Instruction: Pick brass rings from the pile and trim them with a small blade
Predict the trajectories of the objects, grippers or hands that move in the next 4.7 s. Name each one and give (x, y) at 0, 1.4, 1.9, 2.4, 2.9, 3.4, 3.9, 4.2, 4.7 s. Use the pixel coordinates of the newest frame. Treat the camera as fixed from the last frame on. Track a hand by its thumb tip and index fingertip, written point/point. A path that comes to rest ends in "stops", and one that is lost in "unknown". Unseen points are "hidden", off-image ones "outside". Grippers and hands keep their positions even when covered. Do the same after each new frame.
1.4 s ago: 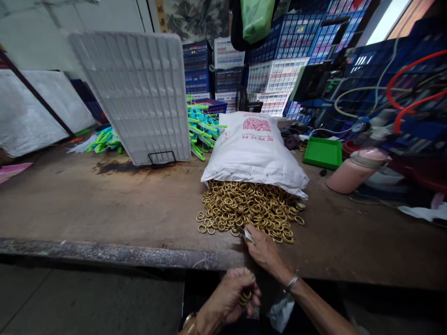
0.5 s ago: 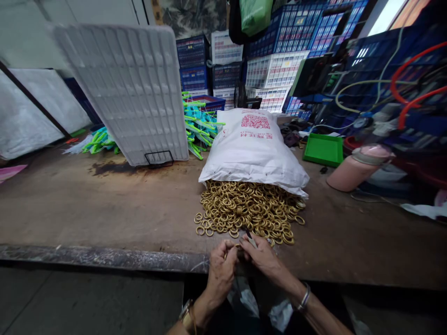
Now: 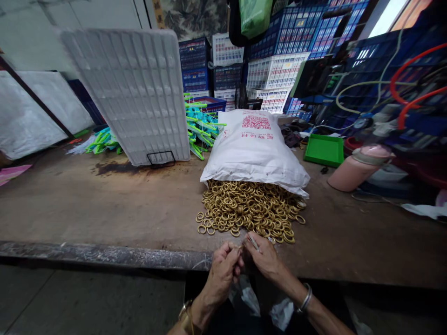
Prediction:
small blade with white-wrapped handle: (253, 243) (248, 236) (250, 238) (257, 250) (266, 266) (266, 257) (265, 259) (265, 259) (254, 269)
brass ring: (237, 248) (247, 260) hidden hidden hidden hidden hidden hidden hidden
left hand: (239, 246)/(240, 257) (247, 258)/(244, 255) unknown
right hand: (245, 239)/(248, 249) (254, 246)/(251, 237) (256, 253)/(254, 238) unknown

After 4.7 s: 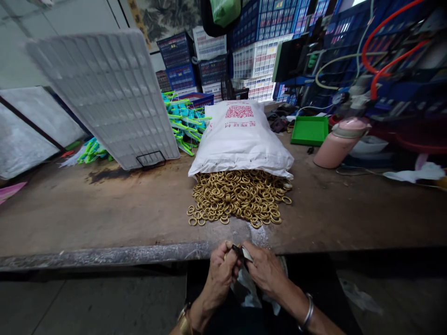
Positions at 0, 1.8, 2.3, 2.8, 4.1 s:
small blade with white-wrapped handle: (242, 252) (265, 226) (264, 227) stops
open white sack: (257, 290) (257, 290) (255, 286) hidden (248, 283)
left hand: (237, 246)/(236, 256) (270, 266)/(272, 274) (255, 275)/(254, 265) unknown
right hand: (252, 261)/(243, 259) (276, 232)/(267, 223) (275, 231)/(266, 225) stops

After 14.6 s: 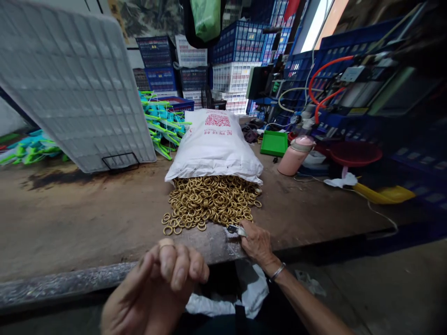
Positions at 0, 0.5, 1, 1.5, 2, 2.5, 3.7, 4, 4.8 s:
small blade with white-wrapped handle: (237, 230) (243, 227) (235, 223) (241, 223) (234, 227) (227, 231) (214, 253) (219, 238) (211, 227)
brass ring: hidden hidden hidden hidden (220, 233) (213, 243) (203, 255) (210, 263) (187, 265)
left hand: (158, 253)/(159, 280) (185, 271)/(184, 280) (210, 261)/(212, 269) (214, 256)/(219, 267) (218, 240)/(221, 227) (210, 245)/(215, 246) (205, 250)/(208, 260) (204, 263)/(208, 272) (190, 245)/(193, 251)
right hand: (247, 232)/(240, 229) (247, 230)/(241, 226) (239, 227)/(237, 225) (242, 223)/(239, 224) (223, 229)/(225, 236) (215, 235)/(218, 248) (224, 259)/(213, 255) (227, 245)/(219, 242) (209, 228)/(208, 232)

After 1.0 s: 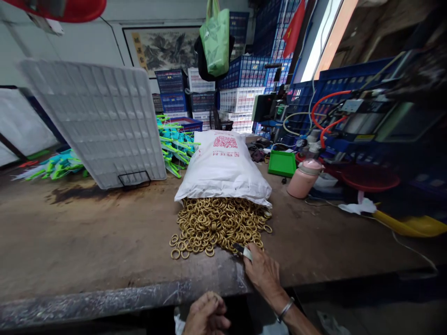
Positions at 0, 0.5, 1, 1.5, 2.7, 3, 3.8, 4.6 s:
small blade with white-wrapped handle: (244, 250) (250, 250) (243, 256) (236, 261) (222, 284) (227, 267) (220, 253) (221, 271)
brass ring: hidden hidden (229, 262) (222, 273) (212, 287) (219, 297) (195, 298) hidden
left hand: (218, 294)/(221, 304) (223, 289)/(228, 302) (227, 270)/(230, 255) (219, 275)/(224, 277) (214, 282)/(217, 293) (214, 297)/(218, 308) (198, 275)/(201, 281) (207, 272)/(208, 283)
right hand: (249, 255)/(247, 253) (252, 251)/(248, 251) (232, 257)/(235, 266) (224, 265)/(227, 279) (233, 293)/(222, 287) (236, 276)/(227, 271) (217, 254)/(216, 259) (211, 269)/(213, 277)

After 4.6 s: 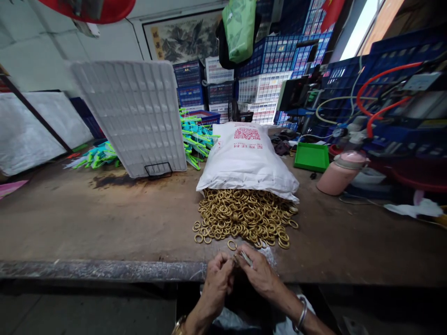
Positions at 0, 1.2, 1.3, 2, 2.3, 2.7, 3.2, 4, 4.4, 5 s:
small blade with white-wrapped handle: (246, 258) (245, 248) (246, 251) (239, 249) (231, 244) (233, 248) (241, 246) (235, 254) (236, 247) (229, 261)
brass ring: (234, 260) (233, 264) (232, 263) (232, 268) (218, 274) (216, 277) hidden hidden hidden hidden
brass ring: (232, 246) (232, 246) (232, 246) (232, 246) (231, 249) (231, 254) (230, 259) (222, 258) (220, 257) (214, 255)
left hand: (233, 256)/(233, 266) (230, 260)/(234, 273) (228, 259)/(232, 272) (229, 267)/(234, 280) (219, 263)/(223, 262) (219, 258)/(218, 264) (226, 263)/(230, 258) (226, 259)/(229, 268) (224, 254)/(225, 268) (222, 254)/(223, 268)
right hand: (236, 254)/(237, 262) (235, 250)/(239, 266) (238, 251)/(242, 265) (246, 253)/(241, 253) (236, 247)/(234, 242) (238, 250)/(234, 244) (233, 251)/(234, 257) (227, 255)/(231, 266) (231, 249)/(232, 262) (240, 266)/(230, 261)

